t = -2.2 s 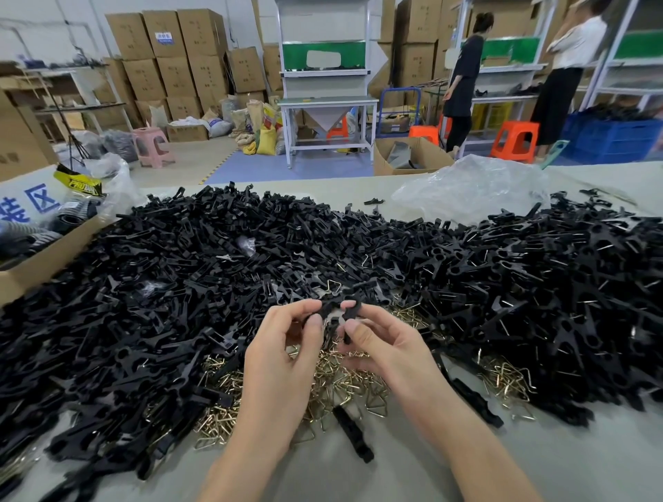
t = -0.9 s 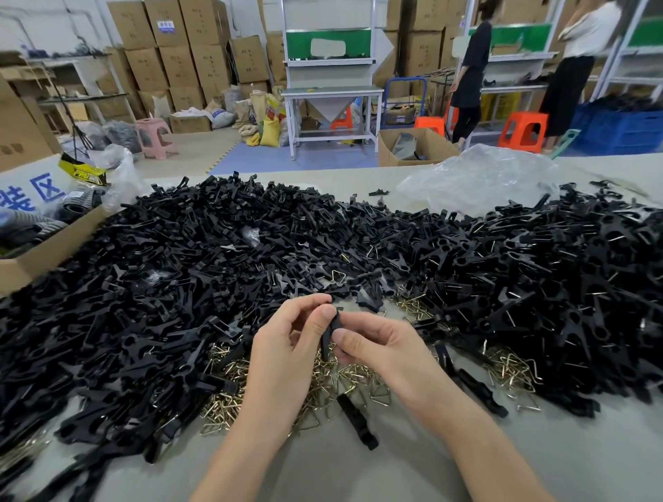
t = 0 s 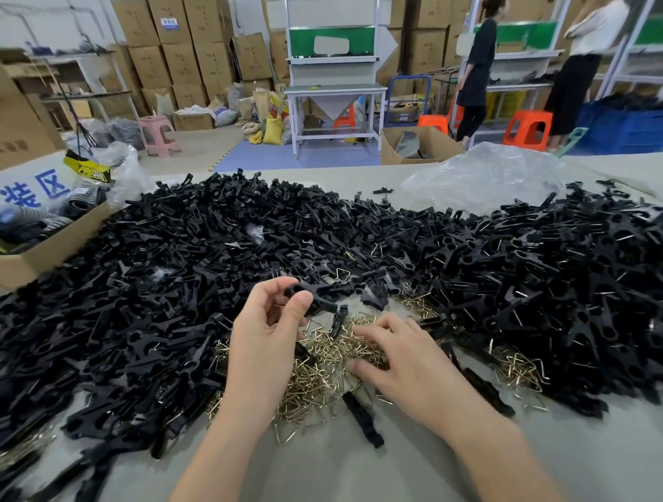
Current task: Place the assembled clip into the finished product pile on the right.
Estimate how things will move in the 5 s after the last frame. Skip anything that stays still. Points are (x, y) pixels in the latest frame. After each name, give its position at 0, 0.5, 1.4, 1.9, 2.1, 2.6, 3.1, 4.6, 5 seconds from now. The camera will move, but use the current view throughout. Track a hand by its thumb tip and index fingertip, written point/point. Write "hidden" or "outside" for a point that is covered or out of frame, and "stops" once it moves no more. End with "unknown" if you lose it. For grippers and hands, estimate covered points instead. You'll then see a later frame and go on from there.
black plastic clip: (309, 297) (309, 297) (352, 310) (350, 309) (350, 308) (350, 308) (352, 309) (351, 314) (359, 313)
brass wire spring: hidden (373, 315) (371, 303) (366, 302) (371, 301) (367, 304) (368, 307) (365, 321) (370, 319)
left hand: (305, 292)/(300, 283) (306, 295)/(302, 284) (348, 325)/(342, 306) (344, 323)/(338, 305) (344, 323)/(340, 305) (344, 321)/(340, 302) (345, 322)/(343, 303) (343, 325)/(340, 304) (355, 325)/(354, 306)
right hand: (344, 359)/(345, 327) (364, 314)/(348, 316) (380, 304)/(374, 304) (376, 304)/(368, 302) (379, 305)/(372, 302) (373, 309)/(366, 305) (371, 309)/(362, 309) (373, 321)/(367, 324) (368, 307)/(343, 309)

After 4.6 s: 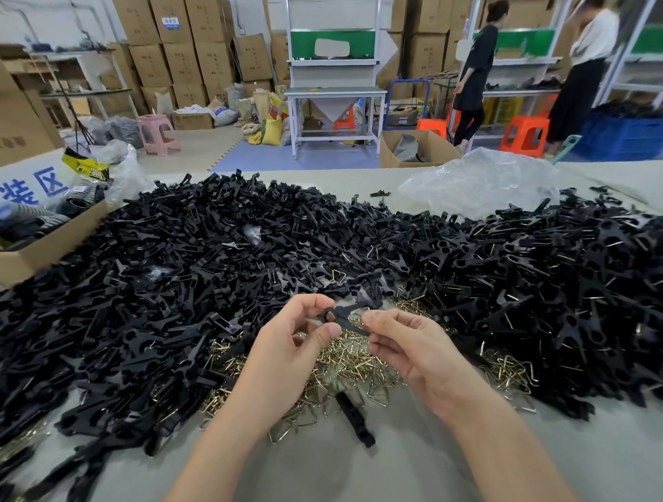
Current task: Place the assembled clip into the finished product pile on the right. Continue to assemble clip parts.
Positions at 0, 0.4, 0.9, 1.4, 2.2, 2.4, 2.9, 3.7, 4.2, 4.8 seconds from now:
black plastic clip: (346, 315) (353, 314) (382, 353) (374, 340) (389, 329) (419, 295) hidden hidden hidden hidden
black plastic clip: hidden hidden hidden hidden hidden hidden hidden (278, 312) (273, 316) (329, 306)
left hand: (337, 325)/(335, 305) (349, 325)/(348, 306) (365, 360)/(384, 343) (346, 342)/(371, 322) (334, 328)/(350, 302) (333, 330)/(349, 305) (293, 329)/(283, 303) (282, 315)/(272, 310) (263, 318)/(267, 297) (339, 313)/(348, 291)
right hand: (366, 322)/(362, 325) (362, 308)/(338, 310) (348, 347)/(315, 320) (334, 345)/(316, 339) (352, 310)/(352, 316) (406, 257)/(392, 264) (375, 302)/(366, 285) (358, 314)/(345, 302) (359, 315)/(344, 304) (346, 312)/(333, 297)

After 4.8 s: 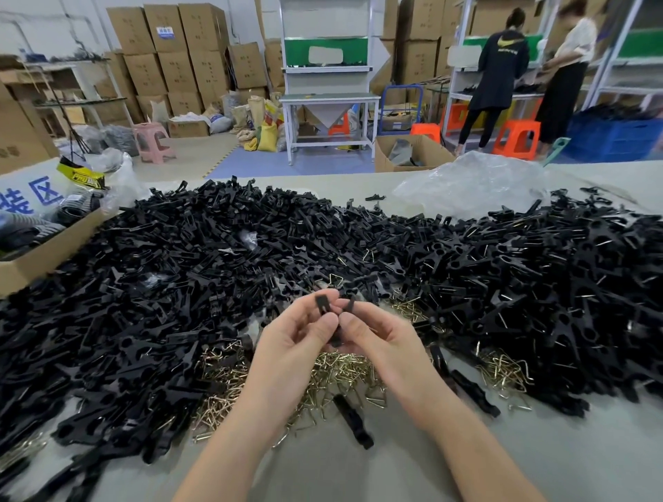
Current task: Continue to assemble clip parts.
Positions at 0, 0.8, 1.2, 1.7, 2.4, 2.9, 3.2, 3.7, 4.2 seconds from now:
black plastic clip: (325, 309) (324, 312) (326, 306) (341, 307) (344, 309) (307, 295) stops
black plastic clip half: (348, 307) (378, 312) (372, 309) (359, 311) (361, 311) hidden hidden hidden hidden
brass wire spring: hidden hidden hidden hidden hidden hidden hidden (335, 332) (352, 317)
left hand: (335, 315)/(343, 293) (320, 316)/(320, 280) (320, 312)/(324, 292) (333, 320)/(340, 302) (341, 325)/(344, 295) (306, 308)/(297, 278) stops
right hand: (342, 315)/(329, 300) (370, 296)/(355, 304) (357, 314)/(342, 304) (345, 322)/(340, 304) (346, 313)/(348, 304) (332, 354)/(336, 352) (341, 337)/(340, 341) (337, 338)/(335, 339) (353, 322)/(341, 308)

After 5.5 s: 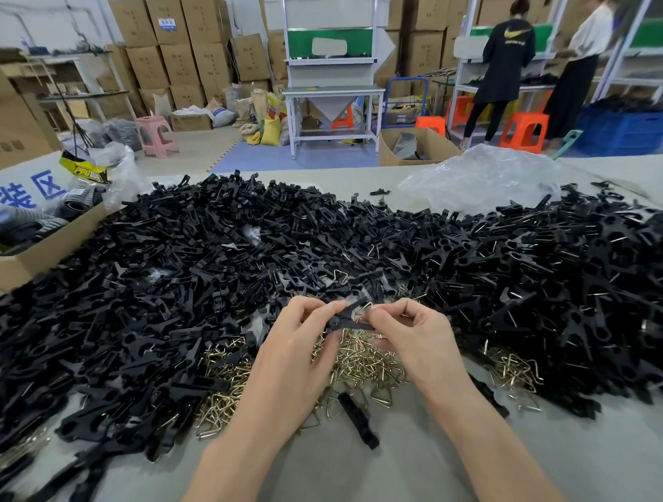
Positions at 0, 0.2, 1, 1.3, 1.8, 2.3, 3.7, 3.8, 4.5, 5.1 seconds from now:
black plastic clip: (347, 318) (348, 319) (345, 321) (347, 321) (368, 343) (370, 329) (350, 350) (350, 354) (346, 370) (343, 374)
left hand: (340, 335)/(346, 301) (341, 337)/(347, 303) (334, 336)/(341, 304) (339, 336)/(345, 305) (344, 350)/(384, 332) (352, 358)/(360, 288) (377, 364)/(363, 359) (373, 366)/(356, 366) (371, 377)/(387, 345) (373, 368)/(386, 344)
right hand: (366, 311)/(369, 320) (368, 312)/(370, 319) (359, 315)/(363, 323) (356, 314)/(357, 323) (340, 343)/(321, 301) (342, 336)/(335, 323) (343, 346)/(328, 363) (339, 374)/(334, 372) (319, 394)/(326, 391) (314, 388)/(322, 395)

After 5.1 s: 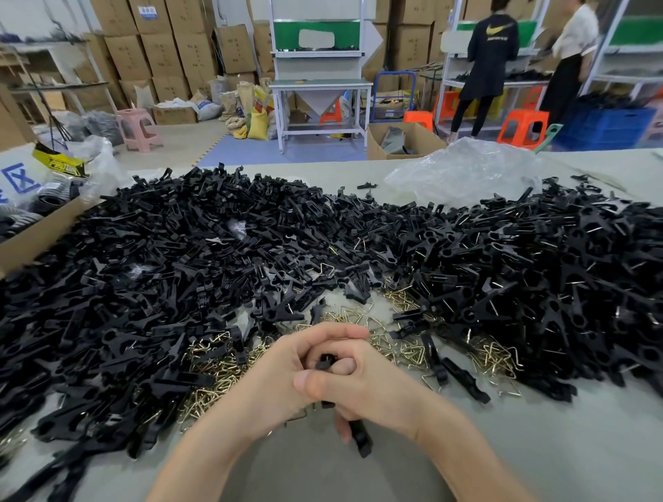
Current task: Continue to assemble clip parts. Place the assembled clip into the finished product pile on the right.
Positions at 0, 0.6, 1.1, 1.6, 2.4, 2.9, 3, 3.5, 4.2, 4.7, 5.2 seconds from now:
black plastic clip: (326, 364) (326, 324) hidden hidden hidden hidden hidden hidden hidden hidden hidden
black plastic clip: hidden hidden hidden hidden (225, 243) (226, 275) (254, 274) (312, 316) (231, 288) (292, 287) (307, 300)
black plastic clip half: hidden hidden hidden hidden hidden hidden hidden (331, 294) (360, 287) (339, 292) (341, 293)
left hand: (357, 358)/(369, 334) (318, 302)/(333, 290) (276, 289)/(252, 331) (239, 299)/(214, 270) (238, 239)/(229, 247) (236, 281)/(233, 274) (259, 285)/(253, 273) (331, 317)/(322, 296) (250, 285)/(228, 243) (299, 293)/(300, 257) (315, 307)/(324, 281)
right hand: (297, 379)/(306, 386) (335, 319)/(305, 313) (400, 230)/(380, 222) (353, 292)/(338, 280) (347, 297)/(330, 289) (332, 305)/(316, 292) (323, 298)/(315, 276) (322, 295)/(304, 288) (347, 292)/(343, 279) (327, 299)/(321, 282) (329, 303)/(329, 280)

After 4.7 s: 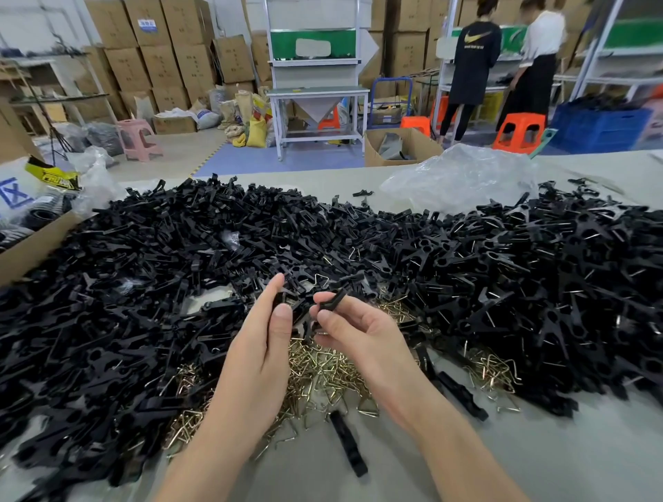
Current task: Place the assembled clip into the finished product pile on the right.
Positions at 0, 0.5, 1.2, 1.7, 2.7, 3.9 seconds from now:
black plastic clip: (280, 303) (297, 315) (317, 304) (326, 309) (301, 310) (322, 330)
brass wire spring: hidden hidden hidden hidden (333, 315) (333, 334)
left hand: (287, 310)/(288, 272) (305, 323)/(313, 296) (308, 320)/(310, 301) (325, 329)/(321, 301) (286, 321)/(299, 295) (310, 337)/(326, 313)
right hand: (318, 314)/(311, 297) (320, 318)/(320, 294) (312, 322)/(315, 300) (321, 320)/(325, 308) (339, 306)/(329, 317) (330, 318)/(333, 337)

